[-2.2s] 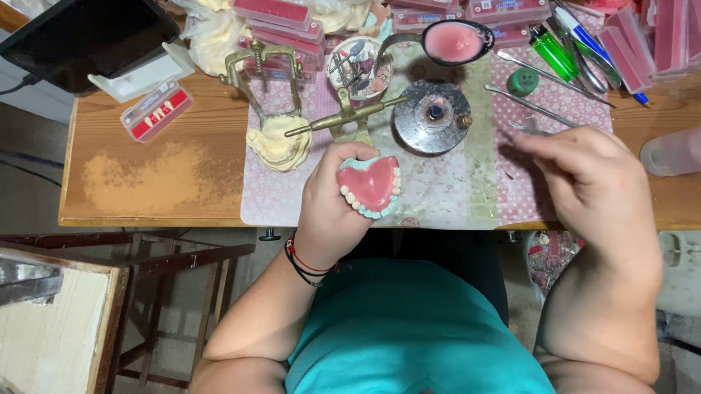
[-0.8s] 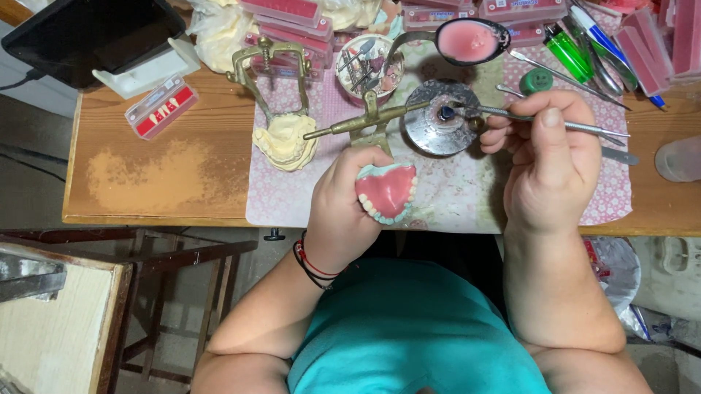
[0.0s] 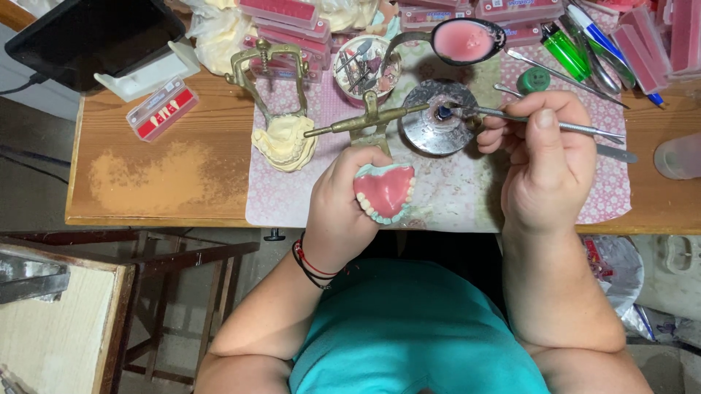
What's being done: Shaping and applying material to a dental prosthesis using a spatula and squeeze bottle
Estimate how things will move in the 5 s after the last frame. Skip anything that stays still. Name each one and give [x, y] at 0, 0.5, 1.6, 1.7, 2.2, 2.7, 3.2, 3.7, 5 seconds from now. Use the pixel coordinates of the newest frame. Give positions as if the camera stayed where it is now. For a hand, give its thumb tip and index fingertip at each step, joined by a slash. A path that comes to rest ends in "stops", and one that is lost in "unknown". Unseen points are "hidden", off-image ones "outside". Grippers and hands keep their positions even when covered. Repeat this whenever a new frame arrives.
metal wax spatula: [536, 120] [535, 122] [535, 123] [535, 124] [534, 124] [534, 124] [540, 152] [502, 213] [499, 214]
right hand: [542, 108]/[521, 110] [543, 111]/[521, 110] [542, 110]/[523, 110] [541, 111]/[522, 111] [543, 111]/[523, 111] [544, 110]/[523, 112] [554, 149]/[538, 139] [505, 217]/[495, 209] [504, 219]/[491, 209]

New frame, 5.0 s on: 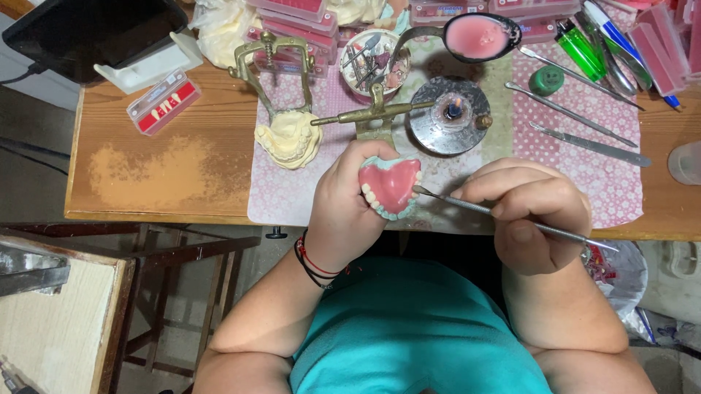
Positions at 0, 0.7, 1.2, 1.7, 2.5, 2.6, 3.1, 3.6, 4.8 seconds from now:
metal wax spatula: [513, 218] [519, 213] [518, 215] [517, 217] [556, 196] [537, 220] [504, 238] [501, 239] [560, 204]
right hand: [519, 223]/[504, 212] [535, 221]/[507, 208] [532, 221]/[504, 211] [530, 221]/[505, 213] [563, 198]/[530, 185] [546, 239]/[515, 211] [492, 251]/[479, 227] [492, 257]/[475, 228] [593, 227]/[560, 199]

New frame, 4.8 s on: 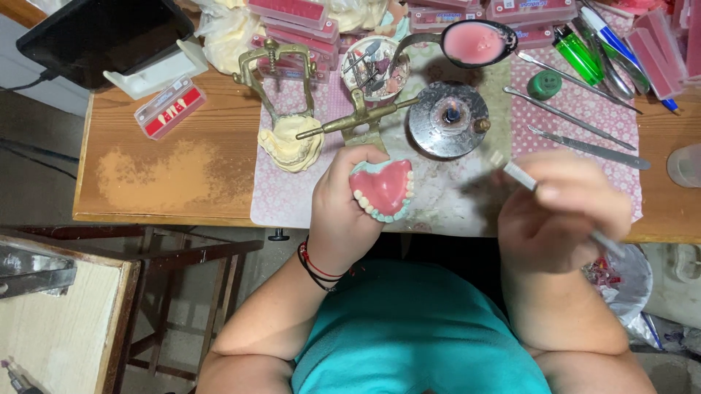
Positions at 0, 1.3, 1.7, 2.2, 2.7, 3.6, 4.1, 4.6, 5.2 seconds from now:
pink wax denture model on brass articulator arm: [381, 185] [375, 186] [377, 188] [378, 191] [381, 191] [396, 190] stops
metal wax spatula: [553, 204] [539, 152] [540, 153] [534, 149] [554, 157] [527, 146] [561, 96] stops
right hand: [585, 226]/[553, 199] [529, 151]/[521, 135] [526, 148]/[527, 141] [547, 154]/[535, 158] [524, 145]/[533, 134] [529, 139]/[510, 128] [572, 92]/[561, 80] [564, 93]/[550, 84] [565, 96]/[552, 85]

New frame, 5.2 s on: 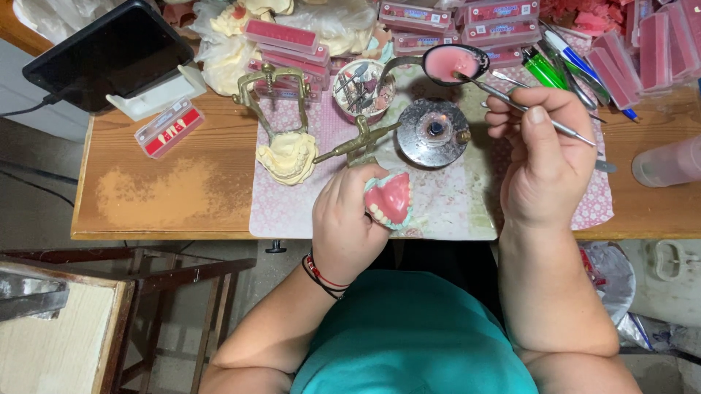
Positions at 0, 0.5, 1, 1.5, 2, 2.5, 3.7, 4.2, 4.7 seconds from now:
metal wax spatula: [526, 108] [545, 130] [519, 141] [485, 190] [483, 189] [527, 148] [508, 134] [479, 182] [478, 175]
right hand: [532, 107]/[521, 98] [542, 120]/[536, 119] [524, 131]/[516, 131] [489, 194]/[482, 184] [485, 192]/[477, 183] [528, 145]/[520, 136] [524, 128]/[508, 127] [482, 180]/[470, 174] [489, 173]/[471, 167]

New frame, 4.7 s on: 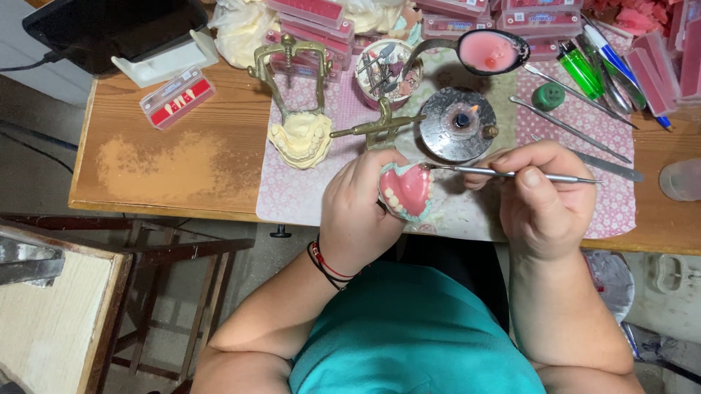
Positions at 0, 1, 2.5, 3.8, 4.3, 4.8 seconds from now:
metal wax spatula: [509, 174] [513, 179] [544, 139] [511, 187] stops
right hand: [522, 173]/[501, 165] [521, 180]/[504, 171] [555, 130]/[538, 129] [518, 192]/[495, 178] [520, 193]/[496, 184] [526, 193]/[502, 184]

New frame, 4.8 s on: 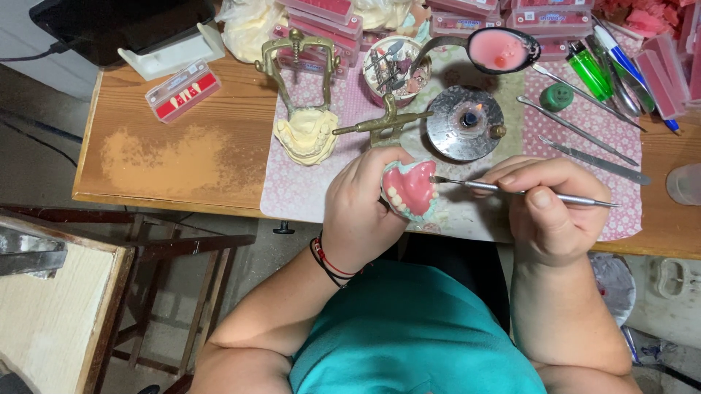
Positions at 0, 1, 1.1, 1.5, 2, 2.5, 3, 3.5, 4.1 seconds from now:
pink wax denture model on brass articulator arm: [410, 186] [411, 188] [410, 188] [411, 188] [410, 187] [407, 183] [404, 178] [418, 172] [425, 178]
metal wax spatula: [522, 192] [509, 190] [504, 192] [504, 193] [525, 184] [587, 109] [617, 115] [560, 170] [553, 167]
left hand: [409, 189]/[409, 164] [406, 191]/[408, 165] [412, 188]/[408, 165] [408, 188]/[409, 164] [409, 190]/[408, 163] [404, 194]/[402, 161] [413, 196]/[401, 157] [416, 192]/[409, 152] [423, 197]/[417, 158]
right hand: [535, 194]/[510, 184] [513, 195]/[492, 179] [509, 198]/[487, 185] [509, 198]/[489, 184] [530, 187]/[508, 173] [590, 105]/[580, 92] [611, 242]/[624, 113] [553, 168]/[544, 158] [556, 169]/[558, 154]

